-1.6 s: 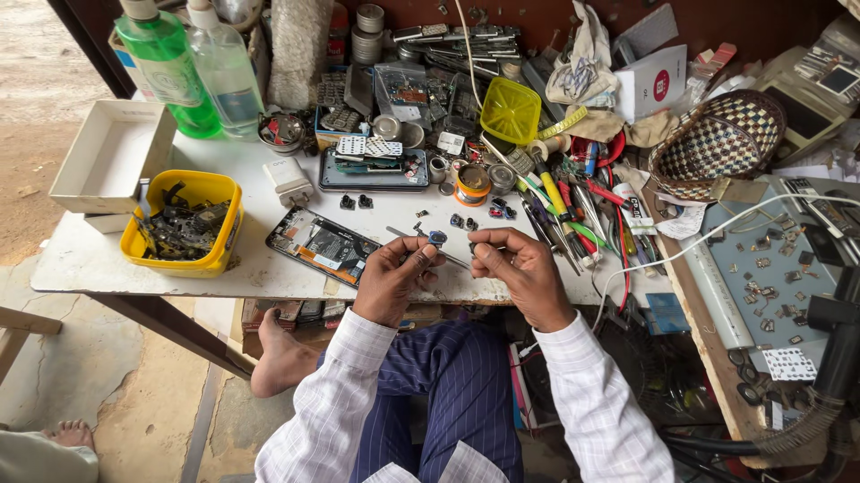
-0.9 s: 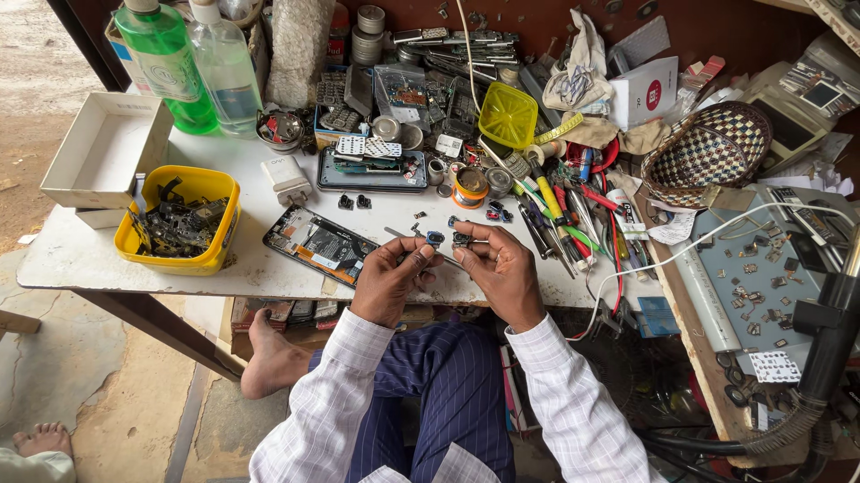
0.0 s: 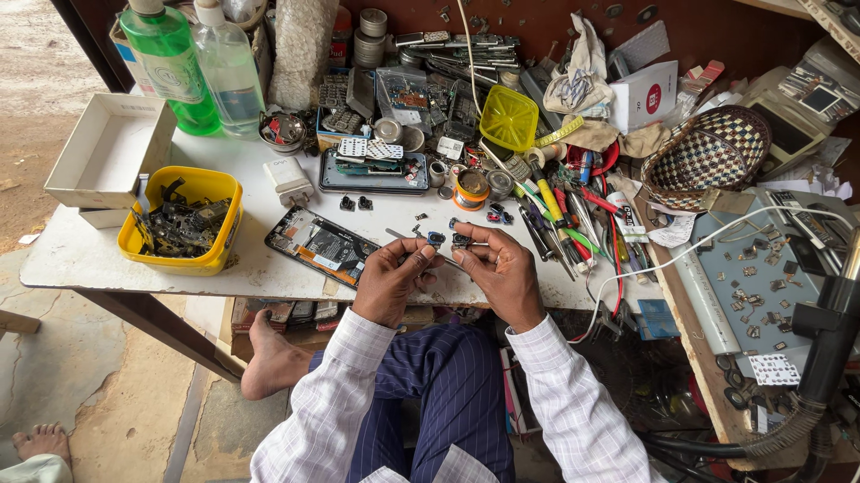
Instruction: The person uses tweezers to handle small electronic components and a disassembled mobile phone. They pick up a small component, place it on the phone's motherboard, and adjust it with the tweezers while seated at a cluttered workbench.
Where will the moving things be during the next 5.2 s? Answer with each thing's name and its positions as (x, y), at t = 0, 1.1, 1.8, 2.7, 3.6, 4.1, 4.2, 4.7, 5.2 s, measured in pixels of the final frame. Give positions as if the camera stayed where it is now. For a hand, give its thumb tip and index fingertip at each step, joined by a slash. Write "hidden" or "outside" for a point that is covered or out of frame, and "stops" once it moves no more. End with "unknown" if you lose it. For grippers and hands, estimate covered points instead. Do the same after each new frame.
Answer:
phone motherboard: hidden hidden hidden hidden (422, 255) (407, 253) (401, 251) (404, 242) (402, 238)
blue camera module: (437, 239) (435, 237) (439, 239) (437, 245) (515, 255) (489, 240) (453, 229) (519, 268) (523, 273)
black camera module: (461, 240) (468, 243) (516, 266) (519, 279) (519, 279) (519, 279) (519, 279) (519, 279) hidden
left hand: (429, 245)/(435, 244) (428, 245)/(432, 243) (431, 249)/(436, 246) (426, 257)/(431, 253) (428, 266)/(414, 215) (417, 263)/(391, 215) (409, 261)/(379, 218) (413, 249)/(381, 205) (410, 247)/(378, 203)
right hand: (457, 255)/(460, 228) (472, 251)/(468, 230) (517, 276)/(515, 259) (506, 258)/(508, 238) (522, 256)/(521, 246) (494, 245)/(496, 235) (464, 237)/(463, 227) (523, 269)/(523, 260) (511, 286)/(514, 267)

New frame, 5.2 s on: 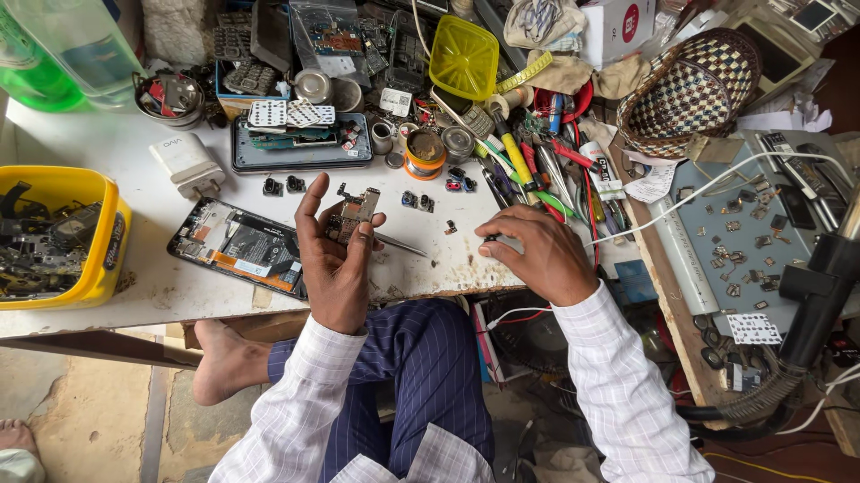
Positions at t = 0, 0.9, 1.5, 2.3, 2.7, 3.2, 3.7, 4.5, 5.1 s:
phone motherboard: (353, 215) (376, 212) (386, 200) (390, 198) (389, 196) (389, 196) (389, 195) (387, 196) (380, 200)
black and silver camera module: (427, 204) (418, 208) (413, 202) (413, 203) (412, 201) (414, 201) (412, 199) (409, 201) (436, 181)
left hand: (364, 224)/(320, 177) (402, 221)/(399, 205) (412, 216)/(409, 206) (415, 215)/(413, 205) (414, 210)/(414, 200) (413, 209)/(414, 200) (415, 213)/(409, 196) (409, 211)/(407, 203) (388, 202)/(344, 151)
right hand: (481, 251)/(482, 230) (432, 205)/(421, 190) (435, 202)/(427, 185) (436, 201)/(426, 184) (436, 202)/(425, 184) (433, 201)/(426, 184) (433, 201)/(426, 184) (430, 202)/(421, 185) (450, 187)/(446, 159)

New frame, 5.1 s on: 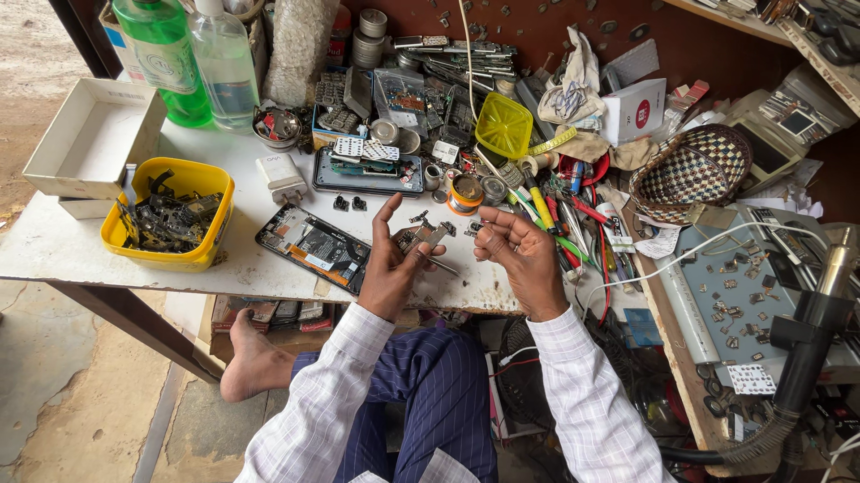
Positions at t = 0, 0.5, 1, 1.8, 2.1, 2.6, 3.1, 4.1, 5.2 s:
phone motherboard: (422, 239) (424, 256) (402, 349) (409, 384) (411, 386) (413, 387) (416, 389) (415, 392) (419, 396)
black and silver camera module: (476, 227) (481, 242) (453, 352) (431, 384) (434, 384) (437, 386) (440, 387) (438, 390) hidden
left hand: (428, 241)/(399, 195) (435, 263)/(436, 233) (397, 359)/(382, 321) (405, 393)/(397, 358) (407, 395)/(398, 361) (409, 395)/(400, 361) (410, 398)/(402, 363) (414, 401)/(403, 367) (417, 405)/(407, 372)
right hand: (483, 235)/(482, 213) (494, 254)/(487, 237) (460, 357)/(467, 332) (435, 393)/(448, 341) (435, 392)/(448, 343) stops

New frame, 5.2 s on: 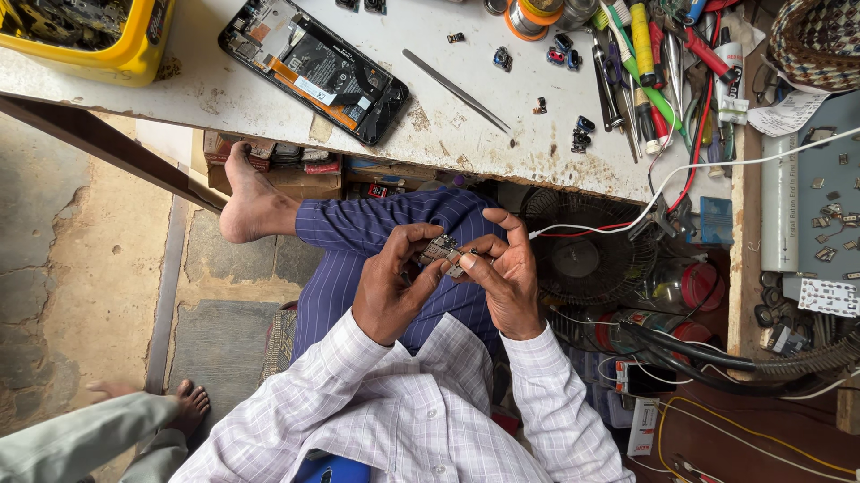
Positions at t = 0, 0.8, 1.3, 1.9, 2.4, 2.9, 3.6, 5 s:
phone motherboard: (446, 255) (448, 256) (442, 246) (432, 244) (428, 238) (443, 223) (430, 228) (472, 197)
left hand: (444, 264)/(436, 229) (446, 266)/(436, 232) (436, 253)/(421, 216) (439, 247)/(417, 200) (434, 236)/(409, 193) (432, 223)/(406, 174) (328, 175)/(447, 180) (332, 144)/(247, 128)
right hand: (467, 256)/(485, 209) (465, 264)/(487, 209) (459, 268)/(487, 207) (453, 264)/(483, 209) (451, 260)/(482, 203) (461, 239)/(498, 176) (459, 228)/(464, 184) (499, 198)/(497, 182)

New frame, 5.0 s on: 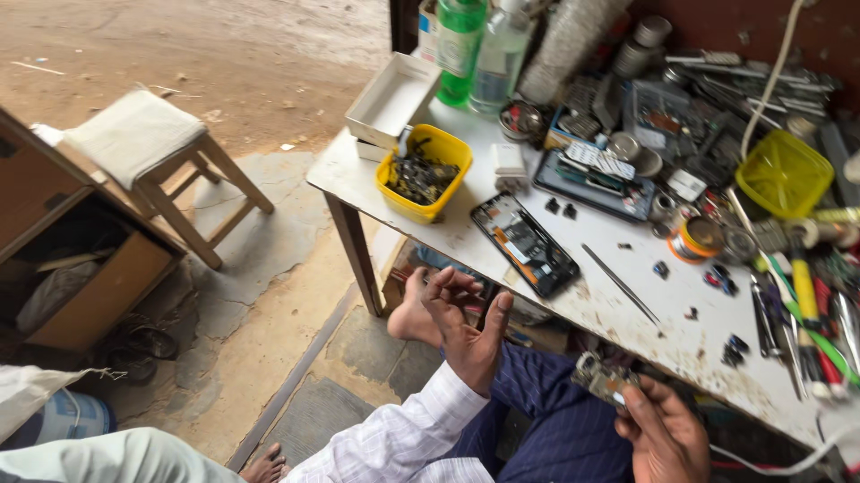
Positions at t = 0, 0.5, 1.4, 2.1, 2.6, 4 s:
yellow plastic tub of parts: (425, 170) (426, 174) (421, 327) (443, 384) (447, 385) (411, 214)
phone motherboard: (605, 380) (616, 380) (621, 310) (611, 311) stops
left hand: (506, 292)/(452, 263) (462, 221)/(381, 162) (443, 379)/(353, 335) (463, 430)/(390, 385) (467, 435)/(394, 383) (437, 264)/(348, 213)
right hand: (631, 392)/(633, 376) (636, 373)/(639, 366) (639, 323)/(670, 303) (493, 386)/(486, 369) (479, 361)/(473, 353) (556, 392)/(550, 371)

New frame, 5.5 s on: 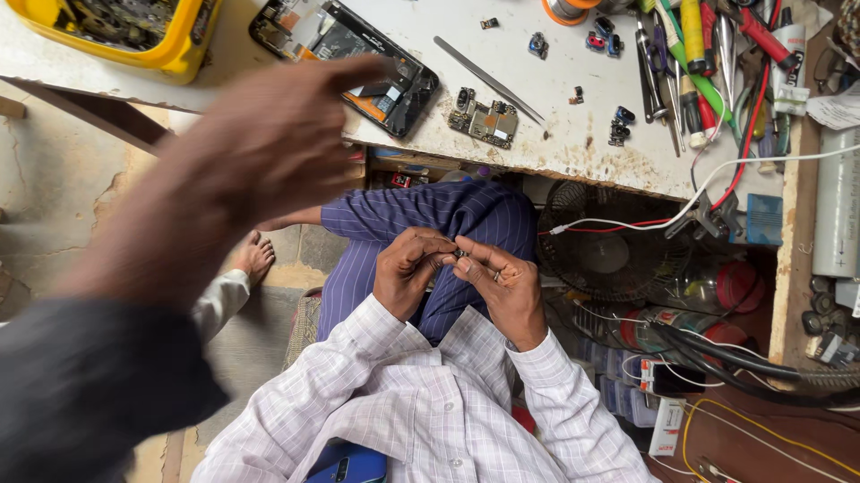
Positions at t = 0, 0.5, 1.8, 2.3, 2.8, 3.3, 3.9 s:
small dark flex connector: (460, 254) (467, 254) (466, 247) (470, 245) stops
left hand: (451, 257)/(452, 248) (458, 253)/(461, 246) (465, 237)/(472, 230) stops
right hand: (463, 263)/(461, 239) (473, 261)/(472, 248) (471, 254)/(472, 242) (475, 254)/(473, 241) stops

